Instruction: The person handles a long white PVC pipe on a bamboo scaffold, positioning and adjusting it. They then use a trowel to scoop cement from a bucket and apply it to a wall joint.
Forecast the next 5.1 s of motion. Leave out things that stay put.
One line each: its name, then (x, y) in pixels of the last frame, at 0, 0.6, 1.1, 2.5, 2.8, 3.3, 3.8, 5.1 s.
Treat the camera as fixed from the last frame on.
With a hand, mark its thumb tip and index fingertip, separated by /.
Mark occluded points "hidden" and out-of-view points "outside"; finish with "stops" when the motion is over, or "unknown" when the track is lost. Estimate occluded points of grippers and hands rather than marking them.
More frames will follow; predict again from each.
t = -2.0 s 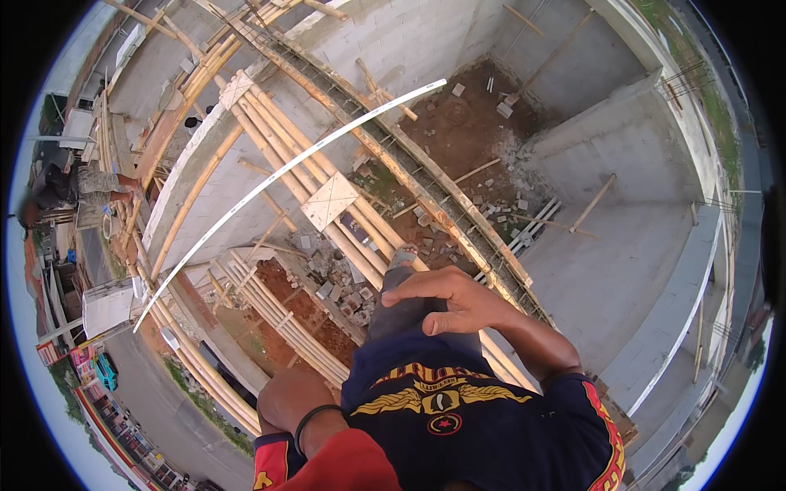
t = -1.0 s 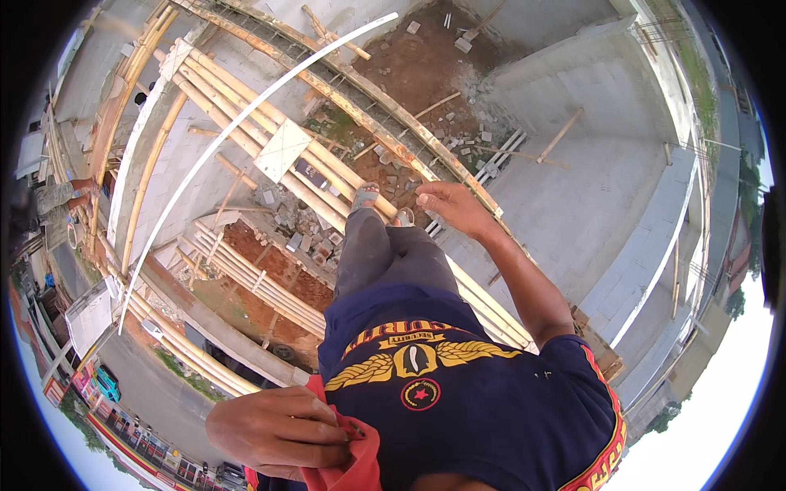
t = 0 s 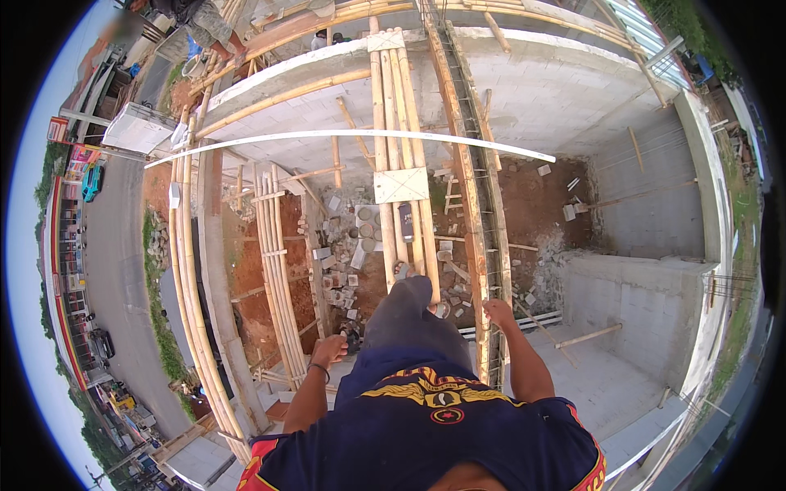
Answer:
long white PVC pipe: (350, 133) (350, 133) (350, 133) (282, 141) (263, 140) (269, 142) (307, 124) (352, 96)
left hand: (343, 335)/(344, 336) (333, 278)/(339, 281) (357, 297)/(363, 302) (442, 259)/(437, 298) (427, 273)/(425, 297) (376, 256)/(375, 259) (366, 138)/(367, 110) (344, 106)/(330, 104)
right hand: (483, 305)/(484, 311) (475, 243)/(478, 248) (430, 164)/(437, 169) (385, 143)/(386, 138) (380, 145)/(384, 138) (456, 158)/(462, 148) (607, 163)/(614, 157) outside

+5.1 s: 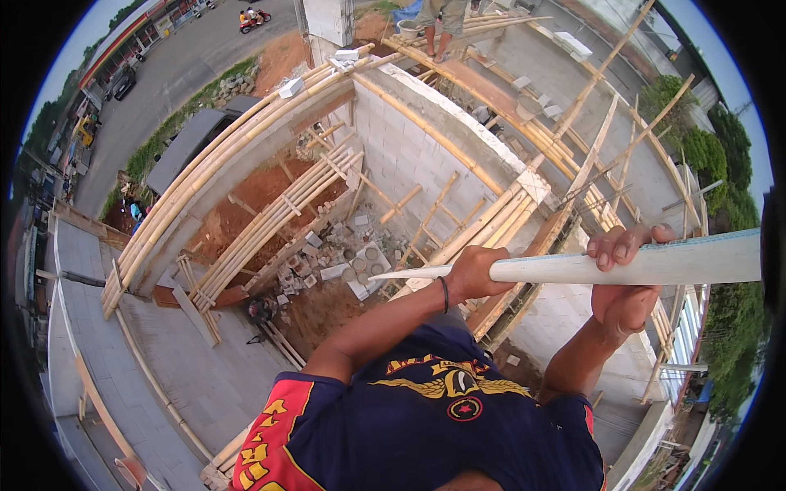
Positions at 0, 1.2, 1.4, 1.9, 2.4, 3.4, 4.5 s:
long white PVC pipe: (516, 270) (300, 250) (296, 261) (299, 297) (286, 304) (285, 308) (297, 281)
left hand: (512, 282)/(507, 270) (343, 367)/(343, 367) (336, 365)/(340, 365) (307, 297)/(305, 260) (347, 296)/(327, 289) (356, 303)/(342, 300) (305, 310)/(301, 310)
right hand: (641, 351)/(656, 235) (318, 290)/(321, 279) (321, 298)/(323, 286) (339, 315)/(344, 302) (340, 321)/(337, 303) (341, 327)/(334, 311) (352, 312)/(354, 297)

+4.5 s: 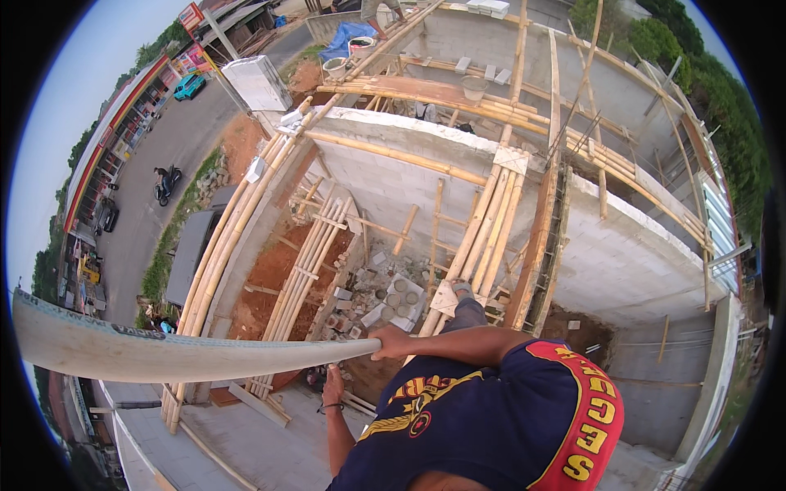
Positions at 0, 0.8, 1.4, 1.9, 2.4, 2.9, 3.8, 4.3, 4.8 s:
long white PVC pipe: (313, 354) (344, 369) (371, 377) (382, 380) (384, 348) (402, 314) (403, 307) (406, 307) (399, 320)
left hand: (334, 373)/(333, 374) (356, 399)/(328, 353) (360, 396)/(351, 392) (390, 437)/(373, 413) (402, 368)/(385, 368) (428, 338)/(419, 328) (424, 320)/(416, 313) (431, 325)/(424, 317) (415, 339)/(405, 332)
right hand: (375, 361)/(373, 346) (384, 367)/(379, 353) (388, 381)/(382, 370) (394, 380)/(391, 372) (391, 358)/(392, 349) (405, 335)/(408, 337) (408, 322)/(412, 323) (413, 326)/(416, 328) (399, 342)/(401, 345)

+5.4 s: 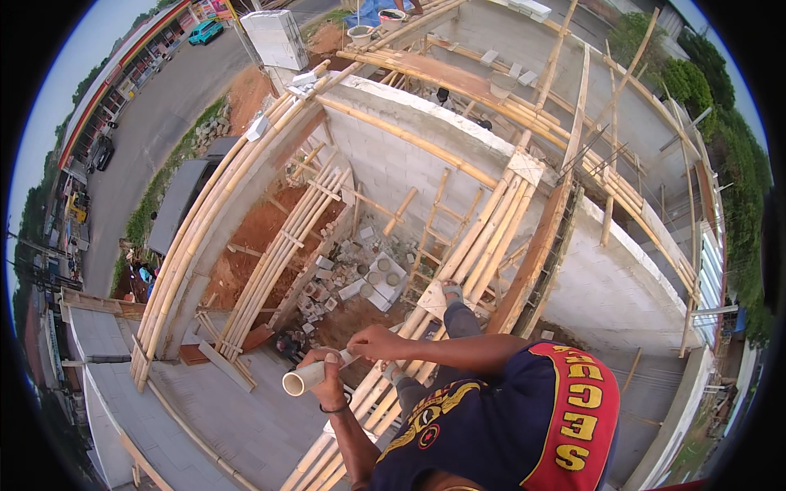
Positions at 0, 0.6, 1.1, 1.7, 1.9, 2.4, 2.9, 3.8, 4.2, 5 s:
long white PVC pipe: (344, 358) (325, 376) (232, 382) (294, 405) (253, 418) (188, 374) (230, 355) (255, 351) (253, 358) (180, 350)
bucket of cement: hidden hidden hidden hidden hidden hidden hidden hidden (370, 365) (326, 391)
left hand: (333, 354)/(334, 359) (278, 469)/(206, 373) (369, 353)/(358, 340) (264, 465)/(269, 439) outside/(149, 427) (335, 326)/(315, 317) (270, 341)/(269, 349) (375, 338)/(355, 323) (313, 347)/(309, 353) (315, 338)/(283, 323)
right hand: (351, 356)/(353, 352) (318, 382)/(316, 374) (263, 439)/(259, 399) (318, 392)/(311, 379) (298, 398)/(293, 389) (205, 486)/(184, 437) (319, 376)/(292, 319) (263, 411)/(255, 378) (342, 377)/(297, 302) (205, 424)/(196, 406)

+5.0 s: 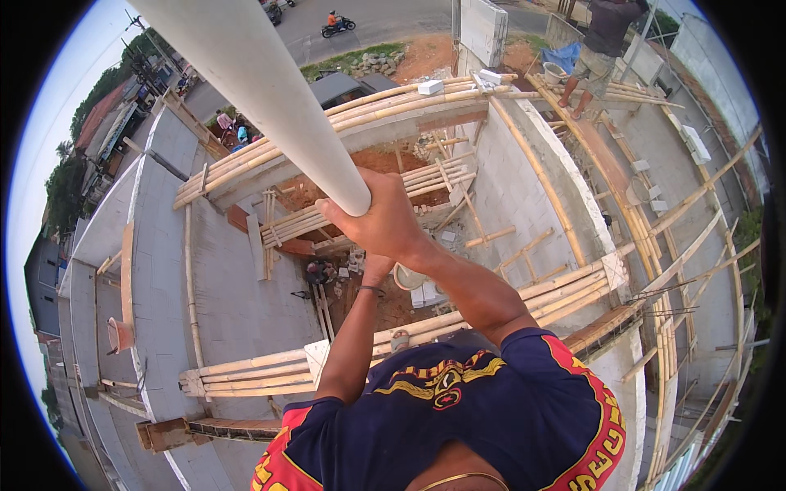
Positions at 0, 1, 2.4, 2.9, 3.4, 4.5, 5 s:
long white PVC pipe: (325, 160) (413, 175) (262, 272) (185, 303) (162, 347) (297, 213) (428, 198)
bucket of cement: (409, 275) hidden (342, 316) (283, 364) (260, 382) (271, 369) (271, 369)
left hand: (414, 243)/(398, 216) (445, 197)/(439, 205) (268, 280)/(266, 286) (201, 325)/(203, 332) (212, 343)/(212, 349) (346, 279)/(338, 277) (419, 257)/(411, 249)
right hand: (325, 205)/(332, 189) (396, 263)/(404, 247) unknown

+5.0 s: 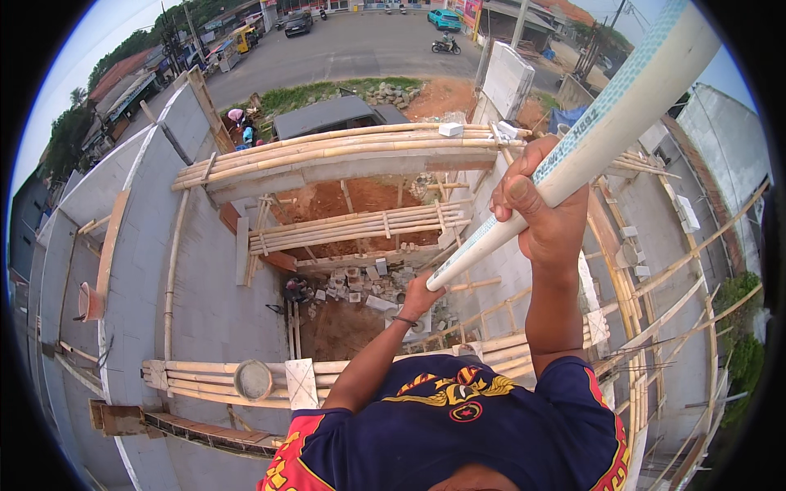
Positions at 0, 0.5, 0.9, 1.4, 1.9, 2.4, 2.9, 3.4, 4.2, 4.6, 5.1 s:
long white PVC pipe: (494, 233) (511, 231) (510, 238) (492, 278) (499, 297) (489, 312) (476, 318) (462, 341) (453, 347) stops
left hand: (446, 289)/(439, 280) (461, 297)/(453, 287) (464, 311)/(458, 298) (415, 346)/(412, 324) (369, 386)/(369, 368) (371, 384)/(367, 379) (378, 370)/(383, 356) (377, 374)/(384, 367) (378, 428)/(385, 418) stops
right hand: (506, 183)/(522, 171) (468, 240)/(483, 239) (466, 257)/(478, 255) (449, 293)/(462, 290) (459, 303)/(469, 303) (454, 313)/(464, 313) (459, 317)/(468, 318) (453, 341)/(459, 339) (450, 354)/(454, 349) stops

